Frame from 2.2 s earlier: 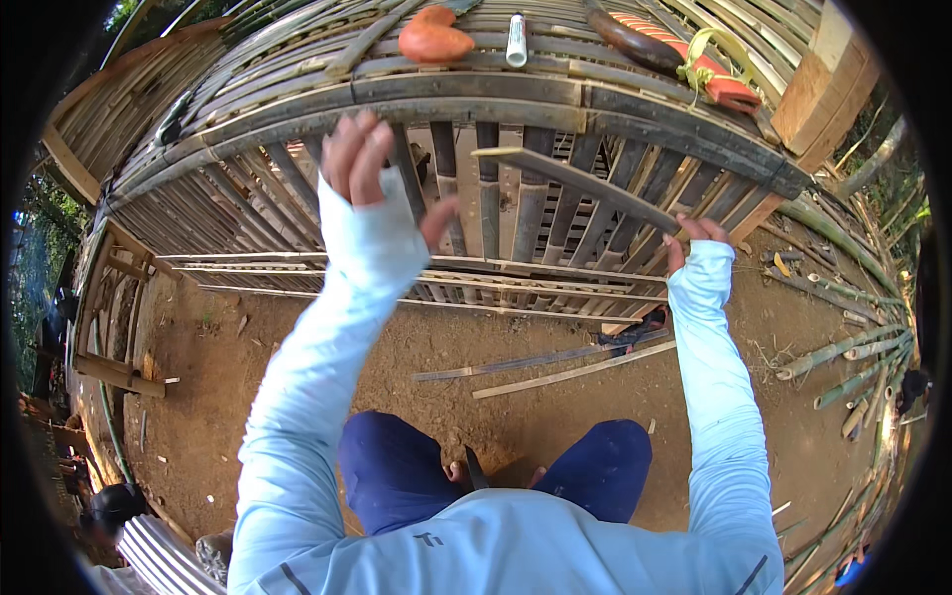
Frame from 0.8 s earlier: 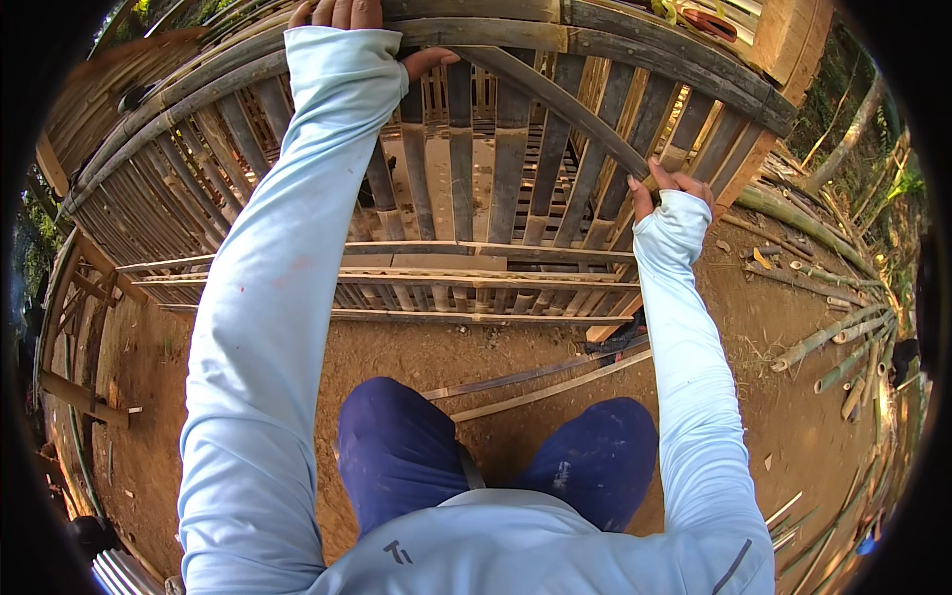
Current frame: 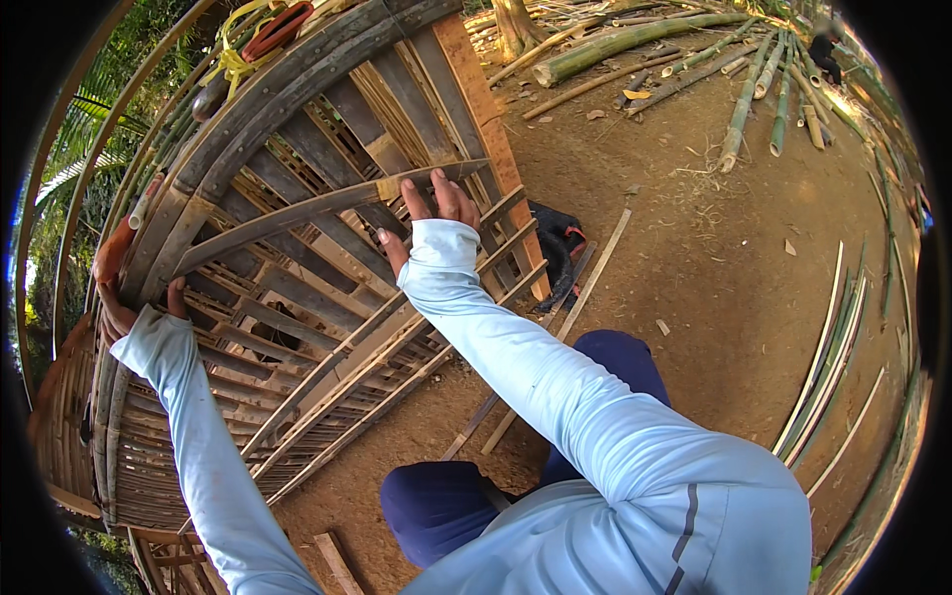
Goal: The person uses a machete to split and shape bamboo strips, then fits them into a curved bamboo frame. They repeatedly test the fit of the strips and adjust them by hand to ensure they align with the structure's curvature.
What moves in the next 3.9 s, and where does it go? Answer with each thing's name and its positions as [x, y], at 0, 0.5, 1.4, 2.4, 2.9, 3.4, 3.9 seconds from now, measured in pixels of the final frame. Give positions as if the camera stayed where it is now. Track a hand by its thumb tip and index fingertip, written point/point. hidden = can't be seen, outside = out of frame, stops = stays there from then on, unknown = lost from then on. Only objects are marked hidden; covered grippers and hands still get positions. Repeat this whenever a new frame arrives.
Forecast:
dark bamboo strip with angled ends: [330, 202] [333, 197] [318, 184] [357, 193] [383, 256] [333, 234] [314, 202]
left hand: [177, 273]/[97, 275] [182, 275]/[99, 275] [200, 272]/[104, 274] [196, 312]/[92, 303] [412, 257]/[409, 243] [312, 232]/[315, 216] [253, 256]/[217, 270]
right hand: [391, 235]/[411, 182] [385, 240]/[414, 179] [403, 209]/[430, 140] [487, 132]/[470, 100] [379, 210]/[307, 218] [464, 220]/[438, 185] [445, 173]/[418, 150]

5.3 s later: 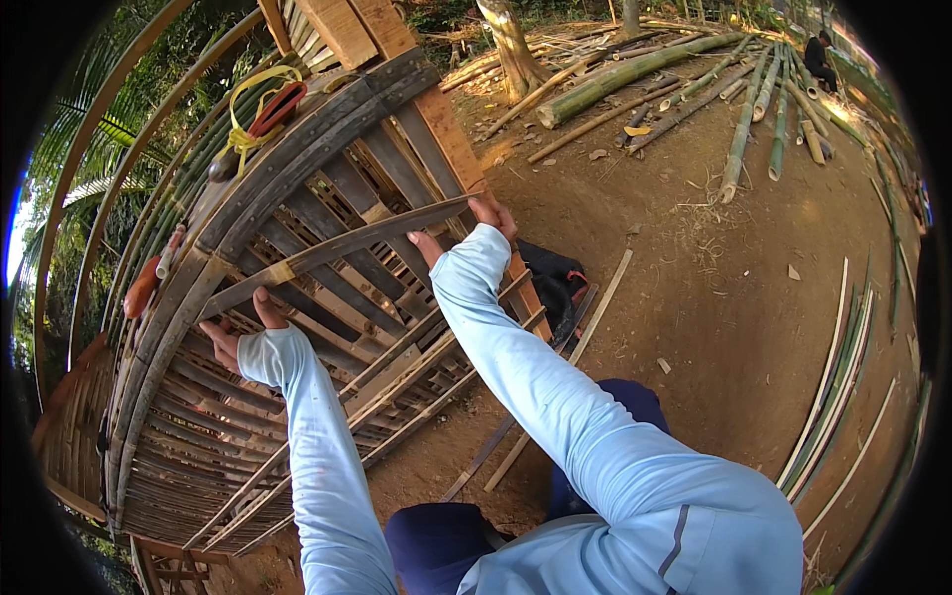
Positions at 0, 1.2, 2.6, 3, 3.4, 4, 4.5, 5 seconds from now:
left hand: [259, 287]/[201, 322] [254, 287]/[199, 321] [275, 278]/[207, 323] [279, 275]/[208, 321] [283, 273]/[209, 318] [280, 280]/[206, 318] [273, 281]/[197, 324] [269, 280]/[195, 323]
right hand: [418, 235]/[466, 197] [435, 232]/[489, 184] [474, 179]/[477, 179] [477, 178]/[485, 173] [480, 180]/[505, 160] [471, 208]/[506, 181] [450, 244]/[508, 200] [454, 265]/[506, 213]

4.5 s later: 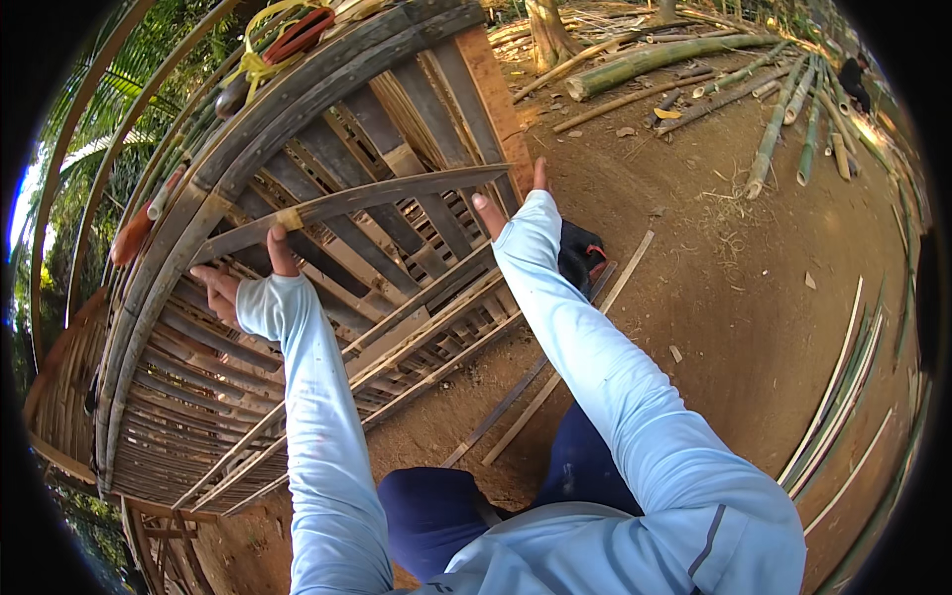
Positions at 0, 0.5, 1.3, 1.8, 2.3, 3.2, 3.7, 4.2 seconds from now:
left hand: [280, 224]/[193, 270] [276, 223]/[191, 269] [289, 226]/[199, 269] [298, 223]/[200, 266] [257, 235]/[148, 283] [244, 236]/[146, 239] [243, 235]/[148, 235] [234, 237]/[144, 240]
right hand: [478, 199]/[545, 160] [479, 222]/[540, 174] [480, 177]/[541, 142] [474, 171]/[540, 136] [475, 167]/[521, 133] [480, 162]/[517, 136] [475, 165]/[511, 135] [469, 195]/[545, 148]

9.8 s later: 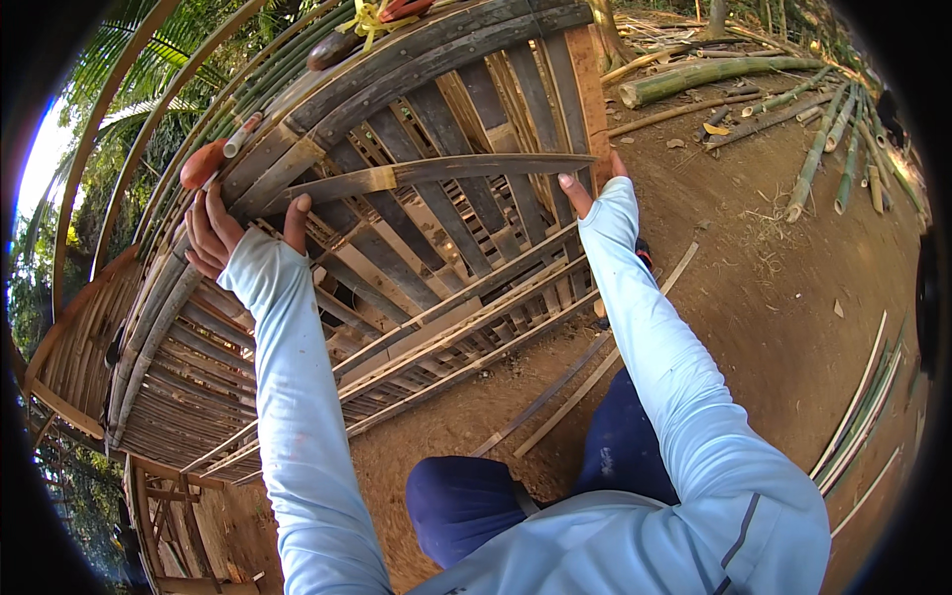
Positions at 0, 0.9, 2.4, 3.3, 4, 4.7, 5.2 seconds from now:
dark bamboo strip with angled ends: [431, 170] [430, 169] [433, 168] [528, 221] [399, 164] [454, 160] [460, 184]
left hand: [311, 197]/[207, 183] [311, 198]/[207, 184] [310, 194]/[209, 181] [275, 212]/[205, 189] [345, 204]/[220, 183] [331, 203]/[225, 179] [330, 208]/[226, 177]
right hand: [561, 179]/[612, 155] [562, 179]/[612, 155] [561, 180]/[615, 156] [634, 153]/[626, 146] [405, 186]/[379, 146] [333, 194]/[315, 182] [337, 206]/[311, 186]

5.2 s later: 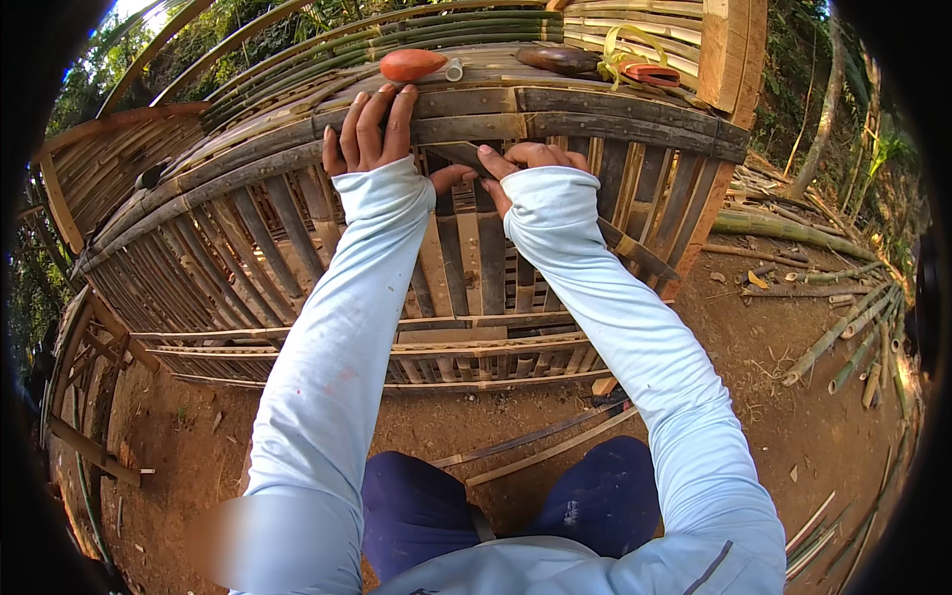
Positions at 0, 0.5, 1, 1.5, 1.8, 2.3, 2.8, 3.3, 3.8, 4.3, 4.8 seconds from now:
dark bamboo strip with angled ends: [602, 229] [599, 224] [566, 206] [566, 209] [564, 207] [554, 214] [532, 227] [536, 228] [538, 229] [532, 227] [500, 267]
left hand: [477, 181]/[411, 90] [468, 175]/[409, 90] [458, 172]/[397, 86] [459, 163]/[407, 84] [457, 164]/[401, 80] [455, 169]/[402, 80] [458, 176]/[404, 81] [455, 175]/[404, 81] [457, 176]/[407, 81] [464, 178]/[411, 84] [461, 171]/[412, 87]
right hand: [487, 183]/[480, 153] [488, 183]/[477, 148] [556, 280]/[587, 243] [687, 270]/[700, 275] [671, 257]/[676, 262] [656, 271]/[678, 262] [621, 301]/[672, 295] [627, 305]/[643, 293] [605, 308]/[620, 296] [611, 308]/[623, 295] [604, 312]/[612, 296]

